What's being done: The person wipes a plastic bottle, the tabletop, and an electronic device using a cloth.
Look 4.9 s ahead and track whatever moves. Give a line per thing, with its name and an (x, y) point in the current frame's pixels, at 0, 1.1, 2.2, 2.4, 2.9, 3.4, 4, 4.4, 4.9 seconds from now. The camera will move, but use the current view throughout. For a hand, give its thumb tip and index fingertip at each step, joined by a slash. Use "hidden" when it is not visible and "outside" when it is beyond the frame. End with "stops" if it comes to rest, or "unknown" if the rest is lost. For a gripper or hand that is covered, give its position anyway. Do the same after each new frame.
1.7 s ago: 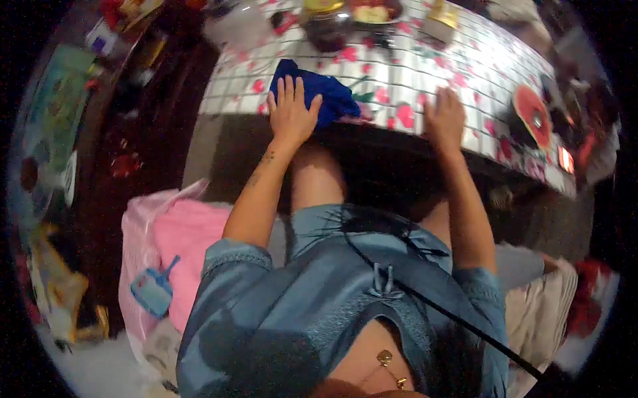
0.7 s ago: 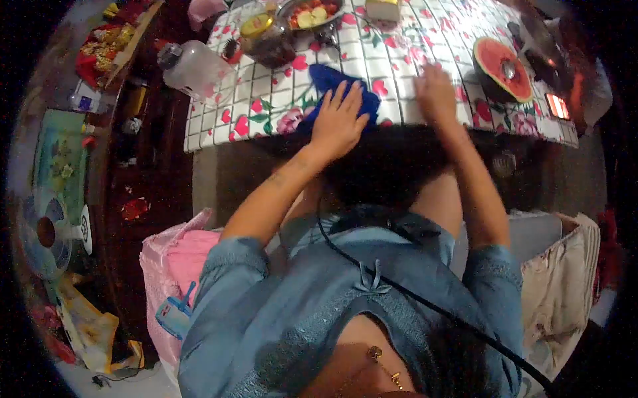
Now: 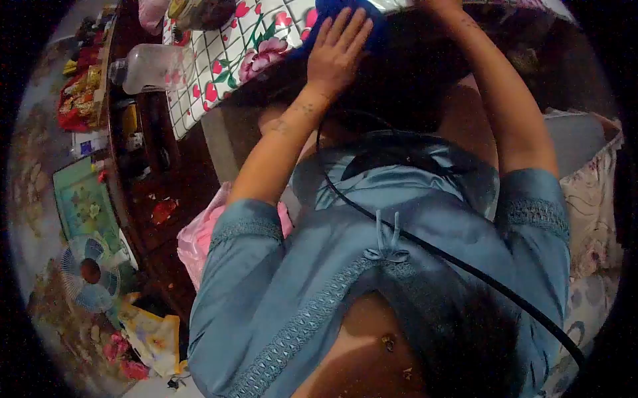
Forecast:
blue cloth: (344, 26) hidden hidden hidden (351, 67) outside outside (311, 24) (347, 31)
left hand: (367, 49)/(370, 23) (394, 60)/(396, 47) (368, 62)/(366, 53) (366, 69)/(365, 60) (323, 47)/(323, 41) outside (388, 5)/outside (304, 37)/(298, 13) (325, 26)/(330, 7)
right hand: outside outside outside outside outside outside outside outside (363, 34)/(355, 9)

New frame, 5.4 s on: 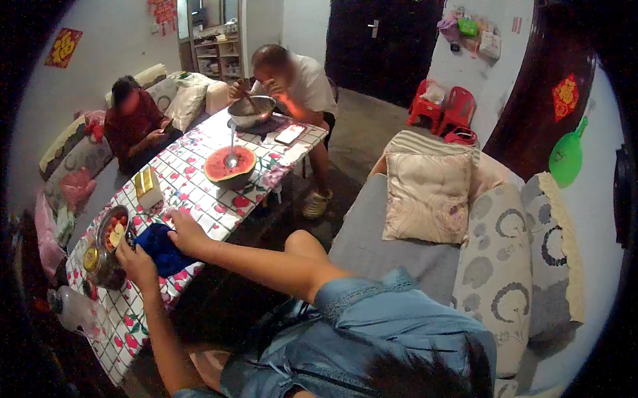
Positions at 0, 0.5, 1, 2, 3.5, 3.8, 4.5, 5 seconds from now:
blue cloth: (163, 250) (171, 243) (183, 229) (186, 255) (150, 260) (160, 262) (165, 278) (193, 230)
left hand: (133, 245)/(124, 236) (182, 250)/(171, 235) (191, 239)/(188, 223) (201, 271)/(196, 242) (126, 248)/(129, 243) (167, 272)/(154, 261) (165, 294)/(157, 281) (203, 242)/(195, 229)
right hand: (169, 231)/(169, 218) (189, 237)/(185, 226) (193, 221)/(195, 209) (196, 222)/(197, 217) stops

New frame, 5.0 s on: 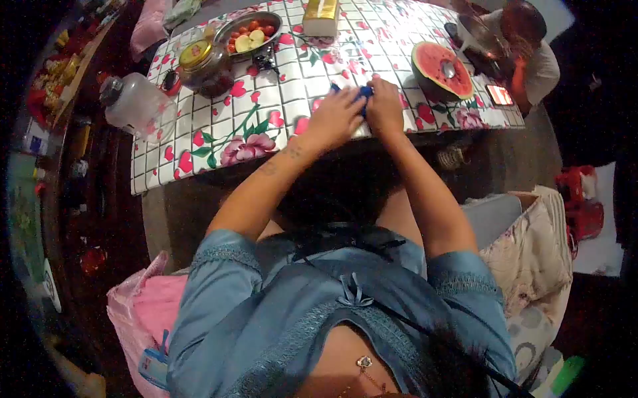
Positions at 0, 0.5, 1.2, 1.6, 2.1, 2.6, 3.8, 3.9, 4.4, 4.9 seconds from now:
blue cloth: (359, 98) (345, 54) (184, 133) (275, 131) (294, 146) (325, 167) (388, 147) (386, 147) (312, 152) (292, 101)
left hand: (360, 119)/(361, 99) (352, 67)/(344, 53) (186, 150)/(179, 143) (274, 137)/(272, 122) (286, 124)/(288, 122) (326, 128)/(328, 124) (280, 150)/(282, 153) (277, 147)/(279, 150) (232, 97)/(234, 86) (240, 151)/(245, 138)
right hand: (371, 95)/(372, 85) (371, 92)/(371, 84) (369, 95)/(367, 87) (386, 102)/(385, 95) (369, 95)/(368, 87) (337, 145)/(331, 142) (465, 91)/(464, 81) (463, 95)/(466, 84) (398, 78)/(401, 60) (376, 105)/(371, 99)

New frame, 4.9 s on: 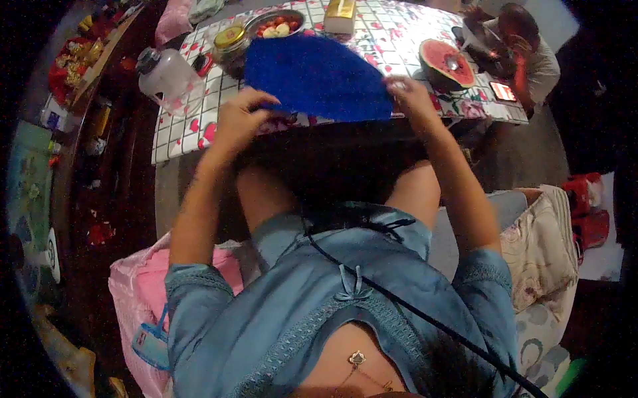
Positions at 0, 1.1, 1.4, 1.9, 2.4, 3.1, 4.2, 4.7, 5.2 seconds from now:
blue cloth: (315, 78) (345, 84) (342, 88) (351, 87) (473, 108) (475, 108) hidden hidden (461, 192)
left hand: (267, 115)/(273, 105) (341, 57)/(329, 50) (322, 89)/(313, 77) (273, 99)/(263, 89) (283, 96)/(280, 84) (387, 93)/(387, 81) stops
right hand: (387, 86)/(382, 83) (390, 81)/(391, 77) (392, 80)/(391, 76) (332, 101)/(335, 79) (466, 113)/(470, 104) (470, 118)/(473, 106) (434, 116)/(440, 122) (423, 132)/(425, 130) (472, 172)/(469, 174)

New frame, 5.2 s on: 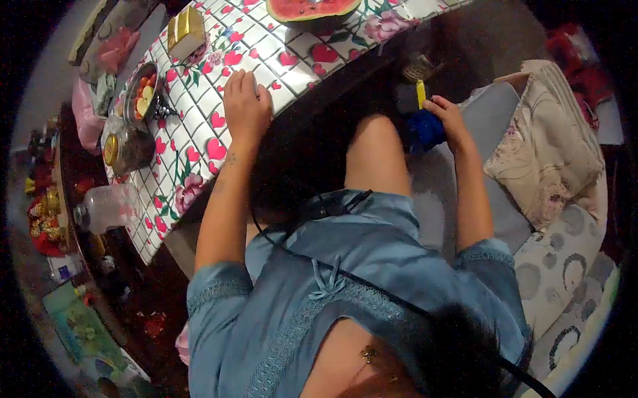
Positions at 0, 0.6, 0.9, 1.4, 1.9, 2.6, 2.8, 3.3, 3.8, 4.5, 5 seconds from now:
blue cloth: (424, 131) (253, 121) (256, 112) (205, 117) (203, 123) (219, 148) (199, 134) (202, 135) (221, 127) (283, 140) (228, 172)
black electronic device with yellow band: (419, 98) (207, 110) (208, 114) (204, 124) (209, 122) (206, 118) (209, 123) (208, 124) (208, 115) (205, 121) (203, 113)
left hand: (259, 86)/(251, 74) (230, 131)/(190, 106) (224, 127)/(192, 117) (224, 128)/(196, 122) (226, 129)/(197, 118) (224, 129)/(196, 120) (224, 129)/(200, 120) (223, 129)/(201, 119) (228, 127)/(198, 119) (211, 121)/(169, 106) (194, 108)/(180, 103)
right hand: (426, 102)/(424, 102) (222, 101)/(227, 102) (232, 97)/(237, 93) (188, 105)/(182, 103) (188, 110)/(183, 109) (197, 131)/(191, 129) (180, 126)/(177, 123) (178, 125)/(177, 121) (201, 106)/(194, 103) (272, 118)/(270, 108) (235, 169)/(227, 160)

